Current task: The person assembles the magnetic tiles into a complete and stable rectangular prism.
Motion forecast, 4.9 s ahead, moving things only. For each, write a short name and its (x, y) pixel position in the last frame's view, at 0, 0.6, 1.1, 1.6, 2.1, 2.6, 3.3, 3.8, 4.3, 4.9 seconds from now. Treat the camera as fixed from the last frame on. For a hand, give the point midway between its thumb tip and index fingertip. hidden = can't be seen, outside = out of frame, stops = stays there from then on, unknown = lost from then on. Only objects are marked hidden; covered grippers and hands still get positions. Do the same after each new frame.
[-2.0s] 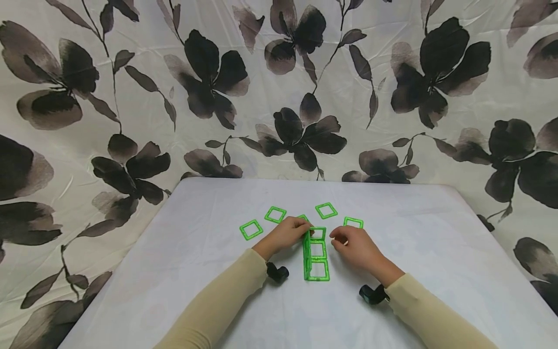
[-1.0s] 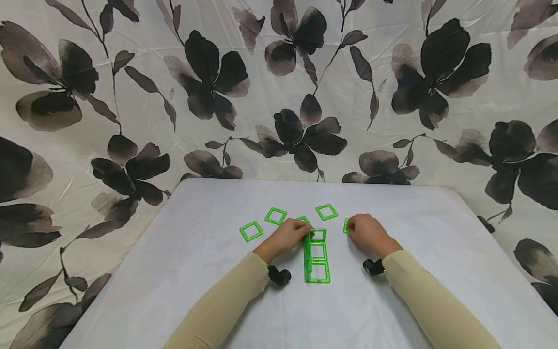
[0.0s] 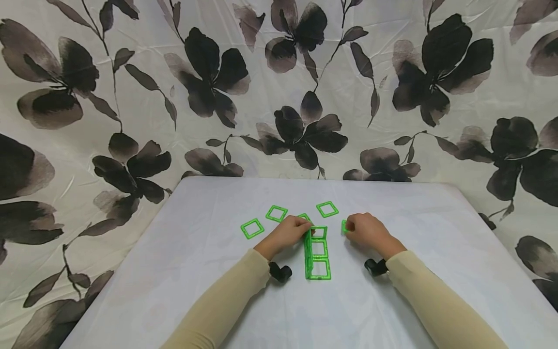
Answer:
green square magnetic tile: (348, 228) (343, 236) (341, 240) (339, 242) (336, 244) (332, 245) (328, 245) stops
right hand: (338, 232) (330, 233) (325, 234) (323, 233) (322, 232) (319, 232) stops

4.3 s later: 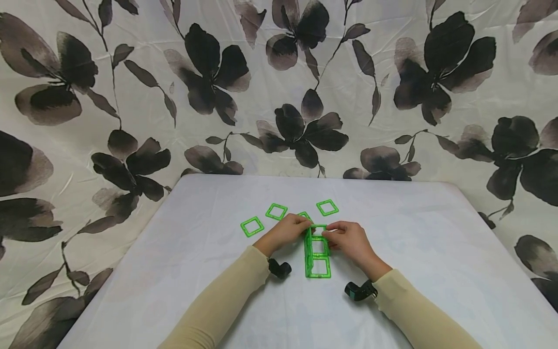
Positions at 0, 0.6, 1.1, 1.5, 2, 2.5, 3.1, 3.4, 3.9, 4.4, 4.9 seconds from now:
green square magnetic tile: (327, 207) (327, 207) (327, 207) (327, 207) (327, 207) (327, 207) (327, 207) (327, 209) (329, 213) (333, 217) (336, 224)
right hand: (315, 230) (316, 230) (321, 226) (322, 226) (323, 220) (323, 215) (319, 213) (319, 214) (320, 217) (323, 219) (325, 224)

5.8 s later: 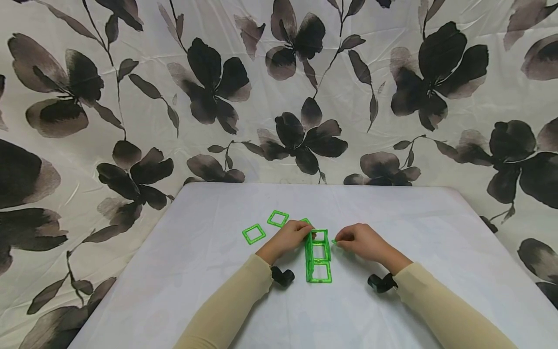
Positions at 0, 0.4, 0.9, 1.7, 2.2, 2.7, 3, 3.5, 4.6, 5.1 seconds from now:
green square magnetic tile: (340, 244) (341, 251) (341, 257) (338, 268) (335, 270) (331, 269) (331, 269) (331, 268) (331, 267) hidden
right hand: (327, 241) (326, 246) (326, 249) (324, 255) (320, 255) (318, 257) (318, 257) (319, 255) (322, 247) (323, 229)

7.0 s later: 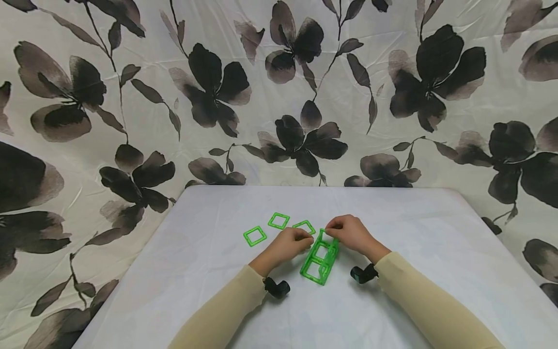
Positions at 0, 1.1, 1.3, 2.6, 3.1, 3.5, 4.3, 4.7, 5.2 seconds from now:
green magnetic tile structure: (321, 258) (320, 251) (321, 250) (323, 246) stops
left hand: (305, 238) (296, 243) (296, 241) (299, 230) (294, 225) (279, 222) (257, 229) stops
right hand: (317, 229) (324, 227) (326, 227) (333, 231) stops

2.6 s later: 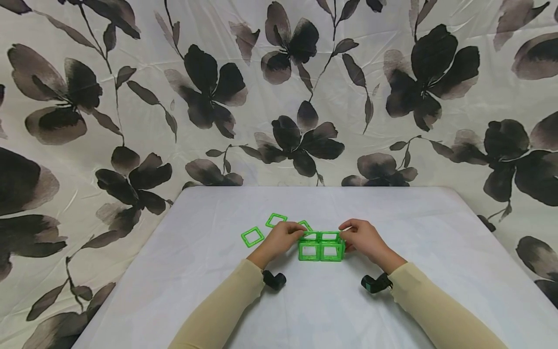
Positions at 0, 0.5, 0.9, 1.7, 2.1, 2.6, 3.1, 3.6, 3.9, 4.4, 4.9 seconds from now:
green square magnetic tile: (252, 237) (252, 237) (252, 237) (255, 233) (257, 234) (258, 235) (261, 238) (266, 241) (272, 241) (280, 242) (287, 243)
left hand: (297, 230) (292, 225) (276, 222) (255, 229) (252, 232) (253, 232) (257, 232) (263, 233) (268, 233) (277, 235) (283, 236)

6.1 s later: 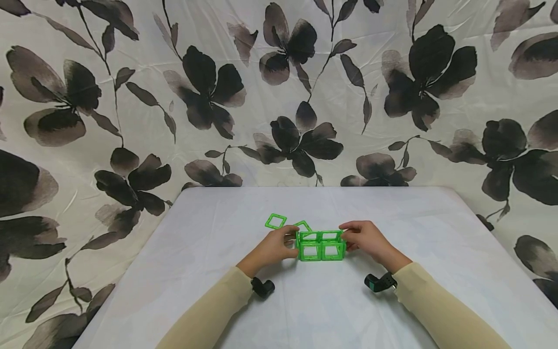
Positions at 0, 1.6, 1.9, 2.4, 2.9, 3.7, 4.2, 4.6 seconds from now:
left hand: (291, 239) (290, 236) (289, 232) (290, 229) (290, 229) (291, 228) (287, 227) (284, 226)

